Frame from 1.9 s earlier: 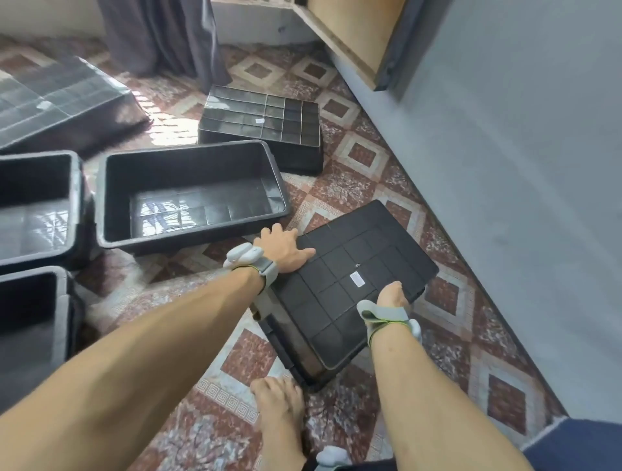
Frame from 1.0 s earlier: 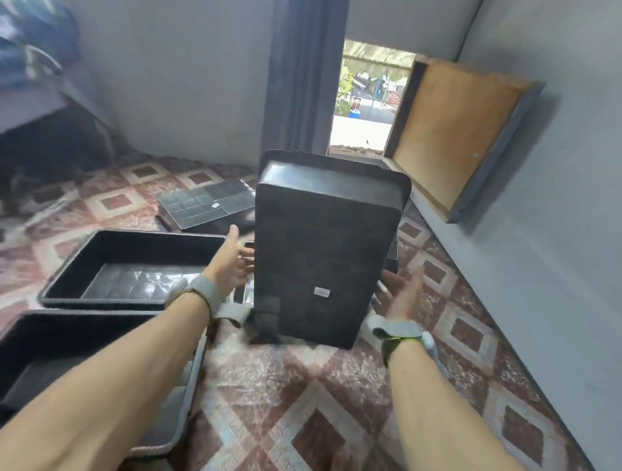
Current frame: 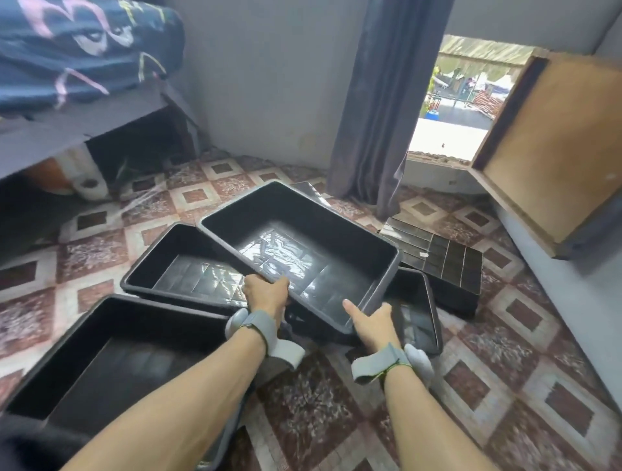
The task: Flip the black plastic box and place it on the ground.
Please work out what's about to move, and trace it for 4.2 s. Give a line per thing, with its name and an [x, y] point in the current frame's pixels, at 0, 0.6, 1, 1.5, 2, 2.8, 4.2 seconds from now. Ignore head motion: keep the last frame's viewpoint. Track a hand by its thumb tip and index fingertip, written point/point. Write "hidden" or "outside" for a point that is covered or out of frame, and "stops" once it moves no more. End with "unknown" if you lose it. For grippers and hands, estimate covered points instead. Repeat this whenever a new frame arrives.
black plastic box: [299, 254] [363, 247] [389, 253] [399, 262] [385, 273] [381, 274] [370, 315]
left hand: [286, 278]/[270, 281] [266, 259]/[239, 265] [286, 284]/[286, 278] [294, 290]/[293, 287] [291, 297]/[290, 305] [281, 305]/[279, 312] [374, 261]/[365, 259]
right hand: [346, 299]/[380, 306] [412, 309]/[413, 295] [436, 309]/[436, 303] [449, 330]/[450, 324] [437, 332]/[450, 327] [433, 342]/[431, 337] [446, 289]/[451, 287]

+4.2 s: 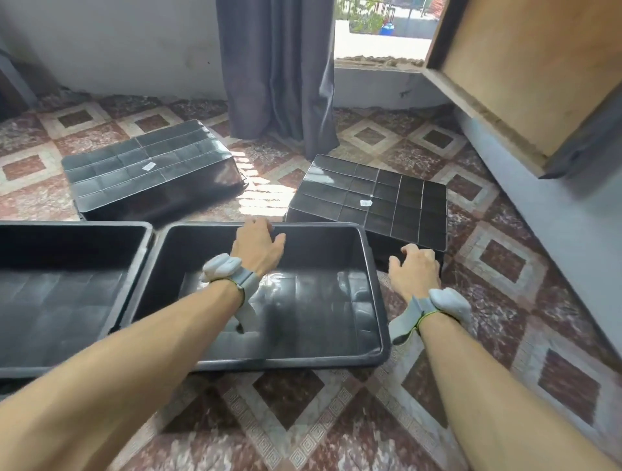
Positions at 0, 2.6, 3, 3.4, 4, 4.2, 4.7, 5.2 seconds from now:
black plastic box: [371, 207] [202, 304] [109, 437] outside outside outside outside outside
left hand: [282, 232]/[271, 230] [55, 218]/[103, 261] outside/[13, 346] outside outside outside outside outside
right hand: [397, 256]/[404, 249] [372, 274]/[374, 288] [408, 341]/[434, 344] outside outside outside outside outside

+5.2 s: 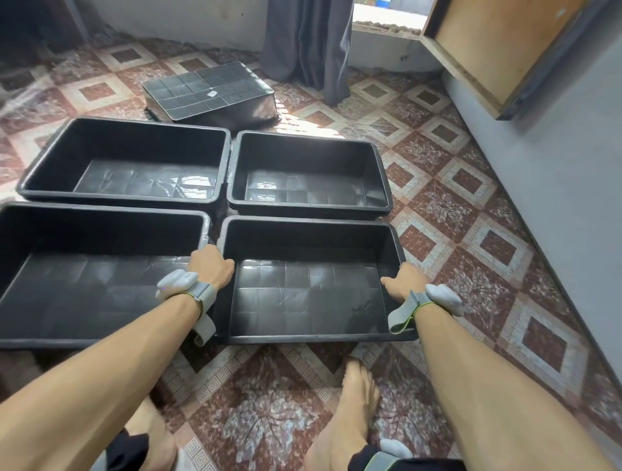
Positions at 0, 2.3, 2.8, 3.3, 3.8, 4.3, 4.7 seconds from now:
black plastic box: [311, 280] hidden hidden [308, 301] stops
black plastic box: [211, 96] [215, 69] [183, 12] [174, 20] outside [205, 90] [250, 180]
left hand: [227, 261]/[217, 268] [194, 96]/[183, 106] [132, 4]/[108, 12] outside/[125, 40] outside [106, 52]/[125, 92] [193, 198]/[186, 194]
right hand: [385, 279]/[400, 276] [219, 95]/[231, 106] [214, 53]/[221, 52] [243, 24]/[236, 28] outside [325, 104]/[306, 65] [340, 171]/[364, 145]

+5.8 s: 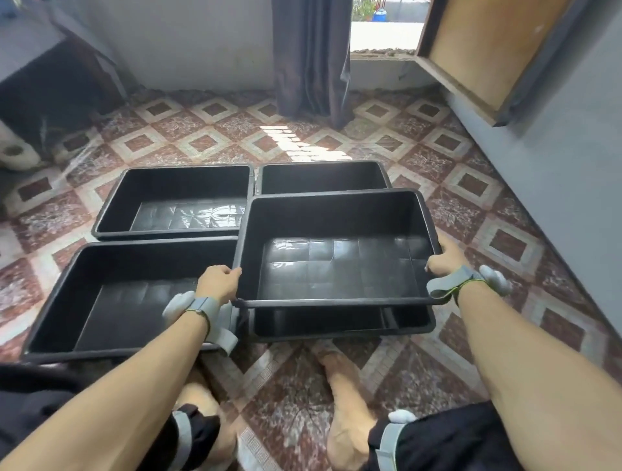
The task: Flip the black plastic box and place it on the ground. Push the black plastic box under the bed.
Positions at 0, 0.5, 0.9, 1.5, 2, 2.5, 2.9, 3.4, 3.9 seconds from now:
black plastic box: [337, 250] [343, 276] [336, 281] stops
black plastic box: [136, 296] [136, 296] [136, 296] [136, 296] [136, 296] [136, 296] [146, 297] [71, 331] outside
left hand: [238, 266]/[237, 283] [247, 298]/[244, 306] [252, 305]/[245, 314] [253, 306]/[246, 310] [229, 308]/[223, 317] [145, 342]/[130, 345] [143, 341]/[102, 364] [53, 388]/[9, 411] outside
right hand: [434, 268]/[420, 238] [436, 283]/[425, 262] [426, 284]/[415, 265] [418, 292]/[425, 284] [330, 273]/[335, 265] [230, 290]/[232, 285] [228, 292]/[236, 265] [150, 309]/[160, 306] [63, 408]/[58, 388]

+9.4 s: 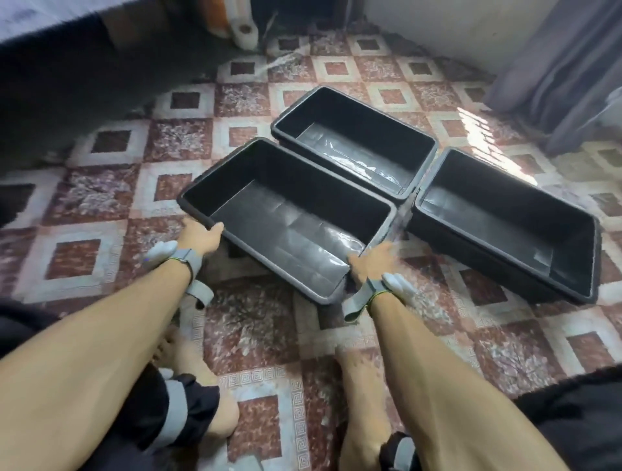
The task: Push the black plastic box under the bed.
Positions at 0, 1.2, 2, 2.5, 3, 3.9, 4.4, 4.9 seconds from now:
black plastic box: [287, 218] [123, 158] [40, 125] [27, 125] [29, 125] [38, 124] stops
black plastic box: [355, 141] [355, 141] [355, 141] [355, 141] [355, 141] [355, 141] [355, 141] [352, 155]
left hand: [219, 221]/[184, 226] [86, 234]/[89, 250] [89, 212]/[93, 237] [92, 214]/[96, 247] [98, 221]/[96, 243] [82, 233]/[74, 248] [237, 167]/[234, 180] [326, 181]/[322, 196]
right hand: [356, 259]/[382, 251] [171, 223]/[185, 214] [86, 181]/[97, 172] [58, 165]/[64, 154] [48, 158]/[54, 146] [147, 170]/[162, 171] [321, 169]/[326, 166] [379, 201]/[366, 193]

